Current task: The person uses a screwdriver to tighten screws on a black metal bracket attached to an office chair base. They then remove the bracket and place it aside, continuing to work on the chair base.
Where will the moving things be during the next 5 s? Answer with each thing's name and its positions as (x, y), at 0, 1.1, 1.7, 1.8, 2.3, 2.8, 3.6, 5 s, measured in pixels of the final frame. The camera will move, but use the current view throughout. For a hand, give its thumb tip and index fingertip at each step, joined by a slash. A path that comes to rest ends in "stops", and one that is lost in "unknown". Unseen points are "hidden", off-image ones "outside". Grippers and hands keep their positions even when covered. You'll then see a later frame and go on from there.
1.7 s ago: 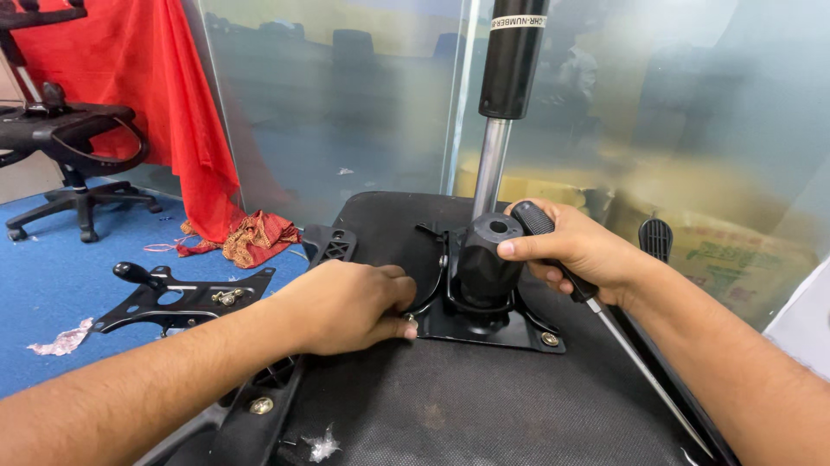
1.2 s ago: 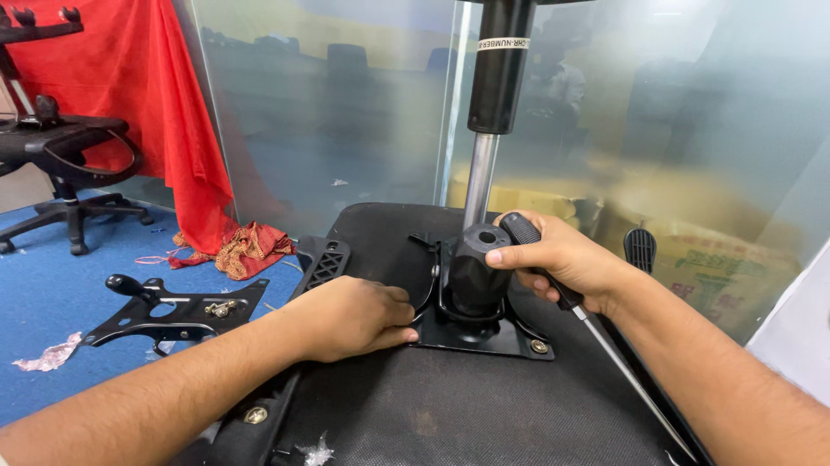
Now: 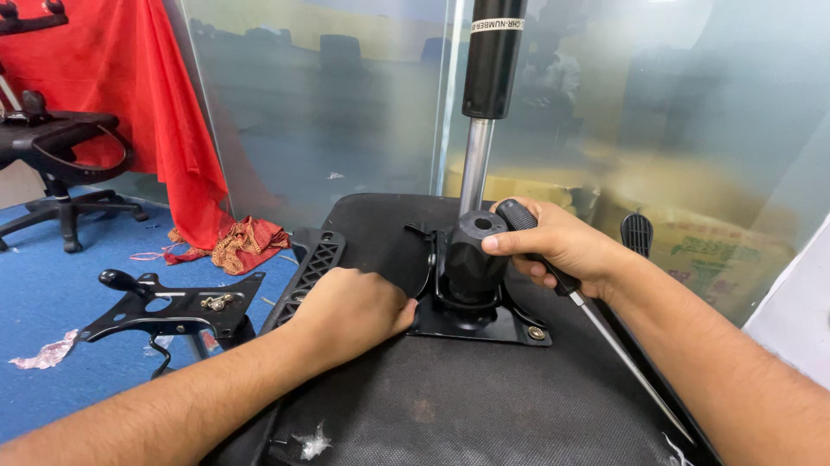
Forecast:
left hand: (417, 308)/(383, 320) (414, 305)/(379, 319) (406, 325)/(393, 307) (409, 324)/(390, 315) (416, 314)/(373, 323) (408, 303)/(372, 324) (410, 305)/(382, 323) (416, 313)/(379, 325)

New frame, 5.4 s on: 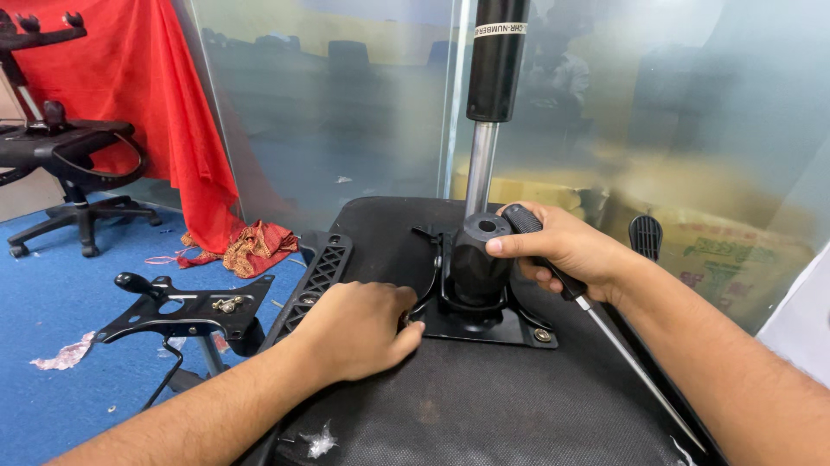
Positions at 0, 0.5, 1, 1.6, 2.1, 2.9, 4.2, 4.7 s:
black-handled screwdriver: (581, 300) (579, 299) (580, 300) (577, 337) (451, 317) (447, 330) (461, 335) (444, 317)
brass screw: hidden hidden hidden hidden (359, 282) (371, 298) (376, 306) (377, 304)
left hand: (420, 324)/(402, 315) (413, 282)/(389, 296) (403, 351)/(400, 324) (401, 342)/(408, 322) (362, 288)/(372, 275) (365, 298)/(380, 291) stops
right hand: (490, 244)/(494, 235) (488, 246)/(491, 236) (489, 244)/(492, 238) (467, 294)/(451, 279) (416, 344)/(419, 326) (417, 360)/(417, 346) (413, 363)/(413, 350) (401, 347)/(400, 327)

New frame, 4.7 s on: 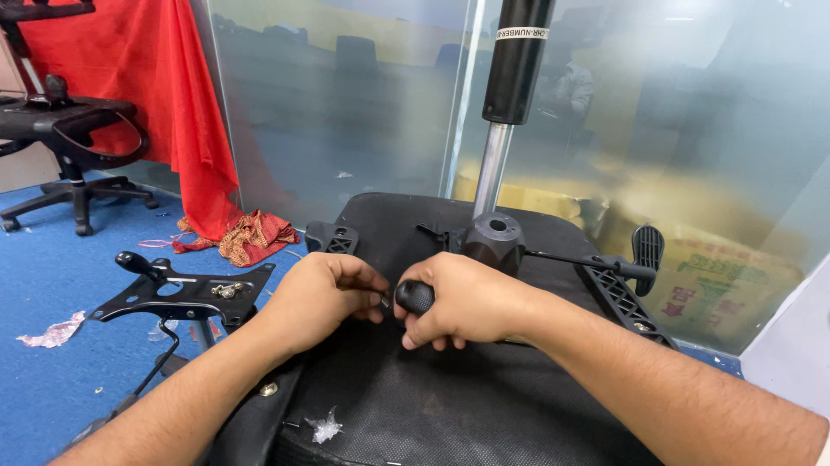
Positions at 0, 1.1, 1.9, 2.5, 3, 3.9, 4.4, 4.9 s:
black-handled screwdriver: (454, 317) (429, 283) (429, 278) (426, 278) (418, 276) (452, 296) (453, 295) (444, 279)
brass screw: (384, 302) (383, 296) hidden hidden (368, 271) hidden hidden hidden
small metal washer: hidden (386, 296) hidden hidden (372, 273) hidden hidden hidden
left hand: (375, 299)/(385, 293) (377, 310)/(392, 288) (379, 295)/(390, 289) (376, 298)/(396, 267) (360, 270)/(377, 259) (235, 292)/(234, 288) (238, 279)/(232, 278) (388, 190)/(392, 181)
right hand: (410, 344)/(409, 325) (389, 293)/(390, 281) (385, 283)/(390, 274) (388, 279)/(388, 262) (371, 278)/(378, 266) (366, 318)/(372, 299) (368, 318)/(372, 299) (368, 303)/(381, 276)

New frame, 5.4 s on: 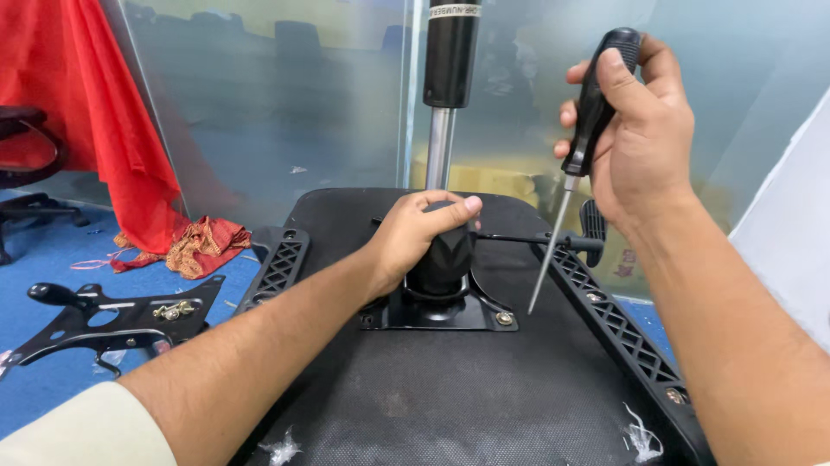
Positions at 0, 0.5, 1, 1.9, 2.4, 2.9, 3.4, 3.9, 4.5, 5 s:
black-handled screwdriver: (571, 179) (574, 190) (567, 197) (575, 195) (556, 189) (546, 193) (540, 192) (545, 181) (542, 168) (527, 174)
brass screw: (504, 318) (504, 318) (504, 318) (504, 318) (504, 318) (512, 323) (513, 322) (513, 315) (513, 302) (512, 303)
left hand: (475, 204)/(475, 214) (487, 218)/(495, 222) (488, 216)/(496, 223) (485, 218)/(492, 225) (485, 218)/(493, 221) (485, 220)/(493, 223) (485, 220)/(493, 222) (479, 212)/(489, 216) (480, 200)/(488, 207) (479, 203)/(485, 209)
right hand: (610, 58)/(613, 43) (593, 84)/(645, 78) (577, 99)/(640, 93) (583, 94)/(653, 86) (566, 91)/(605, 73) (565, 71)/(569, 57) (559, 67)/(555, 46) (571, 59)/(557, 43) (547, 51)/(549, 29) (535, 71)/(533, 46)

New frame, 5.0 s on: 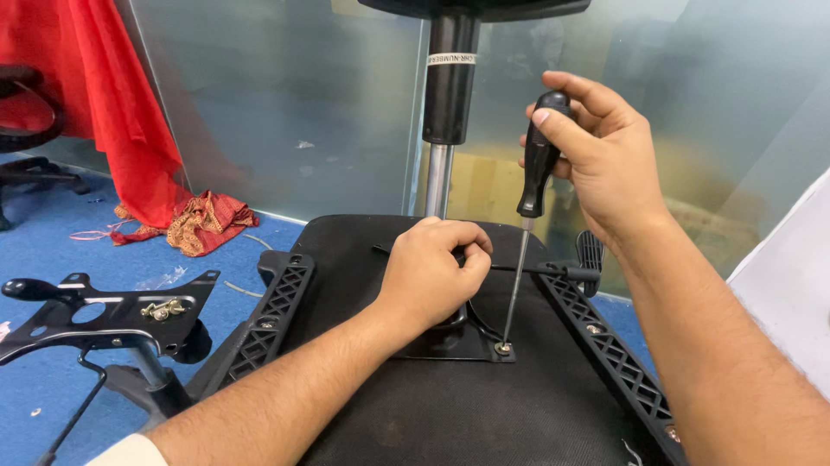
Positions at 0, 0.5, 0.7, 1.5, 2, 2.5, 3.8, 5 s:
black-handled screwdriver: (528, 221) (526, 220) (528, 222) (543, 218) (541, 221) (536, 222) (545, 221) (537, 225)
left hand: (476, 248)/(481, 252) (478, 250)/(486, 253) (479, 248)/(487, 252) (478, 248)/(485, 254) (478, 248)/(484, 255) (478, 251)/(485, 256) (423, 178)/(405, 181) (511, 237)/(508, 245)
right hand: (544, 116)/(544, 84) (529, 119)/(532, 86) (556, 108)/(536, 83) (549, 107)/(555, 86) (543, 105)/(550, 87) (536, 104)/(541, 92) (556, 94)/(551, 95) (547, 101)/(546, 100)

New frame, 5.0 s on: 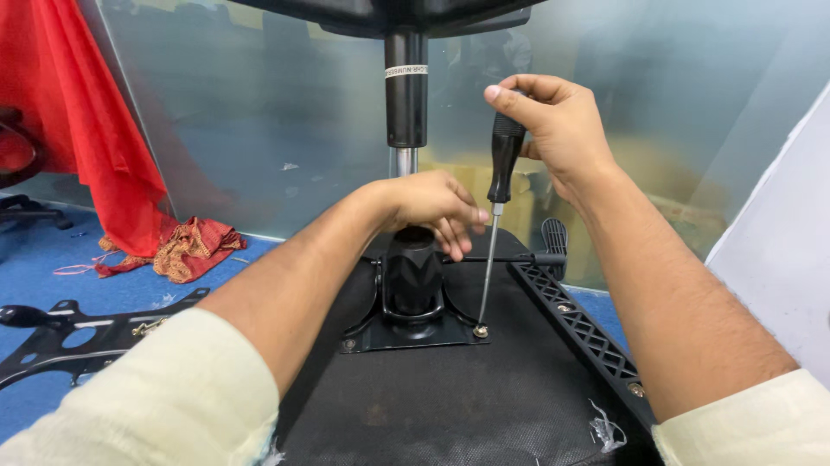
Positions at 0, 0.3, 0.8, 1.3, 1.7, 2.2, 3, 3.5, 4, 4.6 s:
left hand: (479, 223)/(479, 232) (480, 249)/(514, 236) (493, 244)/(495, 248) (492, 253)/(494, 262) (494, 259)/(498, 260) (498, 250)/(495, 257) (486, 250)/(497, 256) (492, 257)/(490, 260) (494, 253)/(482, 259) (493, 248)/(491, 258)
right hand: (492, 95)/(493, 94) (487, 101)/(482, 88) (496, 100)/(487, 85) (498, 97)/(491, 87) (492, 98)/(491, 91) (485, 103)/(483, 89) (519, 87)/(500, 87) (518, 90)/(497, 84) (519, 97)/(499, 86) (522, 98)/(502, 87)

